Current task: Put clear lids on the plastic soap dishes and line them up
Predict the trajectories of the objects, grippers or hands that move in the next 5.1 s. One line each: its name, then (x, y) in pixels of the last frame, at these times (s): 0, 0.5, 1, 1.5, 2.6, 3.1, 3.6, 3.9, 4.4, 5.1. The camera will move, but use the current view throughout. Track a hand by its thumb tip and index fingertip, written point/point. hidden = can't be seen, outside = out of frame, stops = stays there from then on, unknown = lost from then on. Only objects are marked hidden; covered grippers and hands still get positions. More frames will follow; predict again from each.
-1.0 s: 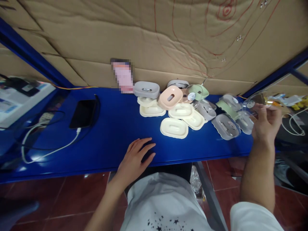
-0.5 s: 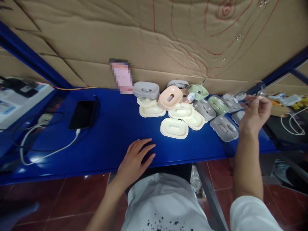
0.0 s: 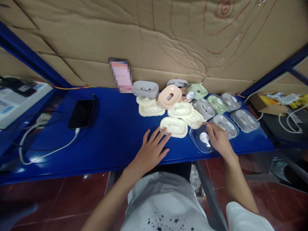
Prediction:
clear plastic lid: (201, 139) (195, 141) (195, 141) (195, 141) (165, 147) (160, 149) (107, 156) (110, 126) stops
pink soap dish insert: (169, 96) (169, 96) (155, 135) (157, 139) (164, 150) (159, 152) (108, 159) (111, 128) stops
cream soap dish base: (174, 127) (147, 141) (147, 149) hidden hidden hidden hidden hidden hidden hidden
clear plastic lid: hidden hidden (142, 123) (142, 123) (142, 123) (142, 123) (148, 130) (161, 140) (174, 136) (174, 136)
cream soap dish base: (180, 110) (180, 110) (180, 110) (180, 110) (180, 110) (180, 110) (180, 110) (180, 110) (180, 113) (176, 158)
left hand: (167, 148)/(172, 135) (144, 154)/(146, 152) (151, 151)/(141, 132) (152, 154)/(148, 135) (164, 161)/(156, 133) (161, 162)/(154, 136) (110, 169)/(92, 151) (123, 142)/(95, 127) (157, 139)/(159, 128) (149, 96)/(152, 92)
right hand: (207, 127)/(202, 124) (181, 111)/(174, 104) (157, 145)/(147, 139) (163, 152)/(152, 148) (165, 163)/(159, 146) (158, 163)/(153, 147) (160, 144)/(154, 139) (181, 142)/(172, 135) (184, 121)/(182, 117) (180, 170)/(175, 167)

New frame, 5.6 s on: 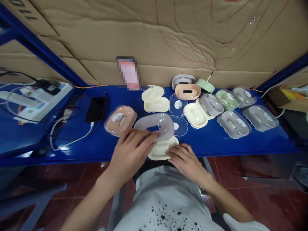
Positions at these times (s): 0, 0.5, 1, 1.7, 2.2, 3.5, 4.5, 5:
clear plastic lid: (177, 126) (177, 126) (188, 129) (156, 142) (154, 145) (132, 134) (121, 133) (121, 133)
gray soap dish insert: (155, 126) (161, 145) (166, 141) (160, 143) (157, 146) (133, 136) (122, 134) (122, 134)
cream soap dish base: (195, 115) (195, 115) (195, 115) (195, 115) (195, 115) (195, 115) (172, 132) (162, 131)
left hand: (152, 142)/(159, 135) (162, 158)/(168, 152) (165, 153)/(171, 144) (164, 155)/(156, 132) (161, 159)/(152, 131) (140, 143)/(122, 133) (171, 153)/(175, 143) (166, 150)/(170, 139)
right hand: (170, 160)/(164, 155) (184, 138)/(180, 132) (211, 127)/(203, 124) (165, 152)/(159, 140) (163, 160)/(153, 146) (164, 148)/(160, 133) (189, 141)/(180, 137) (189, 99)/(186, 96)

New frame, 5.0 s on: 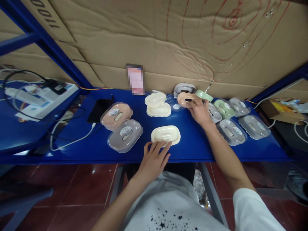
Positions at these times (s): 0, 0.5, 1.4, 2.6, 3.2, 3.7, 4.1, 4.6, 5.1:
cream soap dish base: (166, 135) (167, 142) hidden hidden hidden hidden hidden hidden hidden
pink soap dish insert: (188, 99) (191, 124) (170, 144) (169, 143) (167, 145) (167, 146) (166, 145) (166, 146) (175, 137)
clear plastic lid: (174, 103) (174, 103) (174, 103) (169, 139) (167, 143) (168, 143) (167, 142) (166, 144) (175, 137)
left hand: (168, 154)/(172, 143) (164, 154)/(168, 151) (165, 156)/(165, 141) (165, 155)/(158, 131) (164, 156)/(160, 136) (166, 157)/(161, 136) (165, 157)/(161, 136) (165, 157)/(161, 136) (136, 145)/(133, 132)
right hand: (190, 106)/(187, 103) (207, 122)/(199, 119) (177, 137)/(168, 131) (181, 133)/(174, 128) (172, 157)/(164, 140) (170, 158)/(163, 141) (168, 156)/(161, 142) (167, 158)/(160, 143) (177, 150)/(175, 136)

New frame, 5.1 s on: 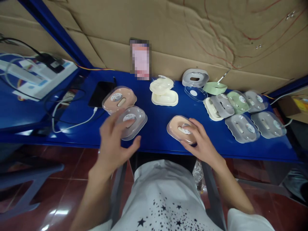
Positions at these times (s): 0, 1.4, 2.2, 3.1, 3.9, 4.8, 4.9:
pink soap dish insert: (182, 130) (144, 135) (144, 132) stops
clear plastic lid: (182, 129) (145, 133) (144, 130) stops
cream soap dish base: (165, 98) (165, 98) (181, 130) (186, 136) hidden hidden hidden
gray soap dish insert: (223, 106) (223, 106) (224, 104) (225, 102) (186, 136) (187, 137) (188, 138)
clear plastic lid: (195, 93) (195, 93) (195, 93) (195, 93) (195, 93) (196, 118) (192, 129)
left hand: (140, 135)/(137, 120) (147, 148)/(141, 132) (179, 146)/(184, 140) (177, 145)/(183, 137) (178, 147)/(183, 141) (179, 147)/(179, 126) (181, 147)/(180, 126)
right hand: (183, 142)/(181, 128) (168, 121)/(160, 109) (218, 114)/(219, 105) (229, 107)/(231, 105) (190, 155)/(186, 147) (217, 116)/(208, 114) (213, 123)/(206, 117)

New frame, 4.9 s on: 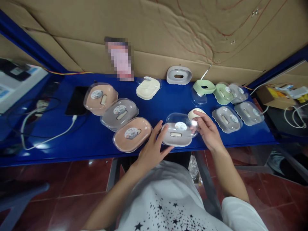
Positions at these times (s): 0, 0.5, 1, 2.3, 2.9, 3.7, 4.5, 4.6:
gray soap dish insert: (177, 135) (174, 135) (173, 114) (178, 91) stops
clear plastic lid: (181, 126) (175, 133) (173, 112) (178, 89) stops
cream soap dish base: (148, 89) (148, 89) (148, 89) (174, 131) hidden hidden hidden hidden
green soap dish insert: (204, 87) (204, 87) (204, 87) (202, 87) (174, 125) (174, 132) (173, 136) (174, 137)
clear plastic lid: (146, 80) (146, 80) (146, 80) (146, 80) (146, 80) (146, 80) (174, 126) (173, 136)
left hand: (172, 145)/(167, 125) (170, 145)/(168, 127) (169, 142)/(167, 126) (167, 143)/(172, 135) (168, 142)/(169, 129) (170, 144)/(170, 136) (170, 146)/(162, 123) (170, 147)/(162, 123)
right hand: (199, 118)/(193, 113) (176, 148)/(170, 131) (175, 125)/(170, 110) (204, 93)/(202, 88) (171, 141)/(164, 133) (171, 111)/(160, 104) (186, 138)/(178, 118) (188, 143)/(177, 126)

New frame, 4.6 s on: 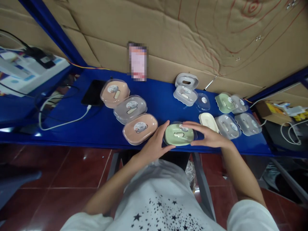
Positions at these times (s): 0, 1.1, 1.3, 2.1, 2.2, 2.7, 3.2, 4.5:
green soap dish insert: (179, 135) (163, 90) stops
clear plastic lid: (180, 132) (164, 87) stops
cream soap dish base: (208, 122) (208, 122) (208, 122) (181, 130) (182, 130) (182, 129) (179, 136) hidden
gray soap dish insert: (187, 81) (187, 81) (187, 81) (187, 81) (186, 80) (194, 85) (181, 128) (179, 132)
clear plastic lid: (203, 101) (203, 101) (203, 101) (203, 101) (203, 101) (203, 101) (203, 101) (200, 117)
left hand: (173, 145)/(170, 121) (170, 141)/(174, 131) (171, 141)/(175, 133) (172, 143)/(177, 135) (172, 141)/(177, 134) (170, 140)/(173, 138) (170, 140)/(175, 125) (172, 141)/(175, 130)
right hand: (190, 143)/(183, 125) (174, 93)/(174, 80) (185, 99)/(179, 96) (194, 94)/(191, 83) (193, 86)/(193, 75) (200, 86)/(199, 77) (184, 138)/(178, 130) (198, 123)/(199, 118)

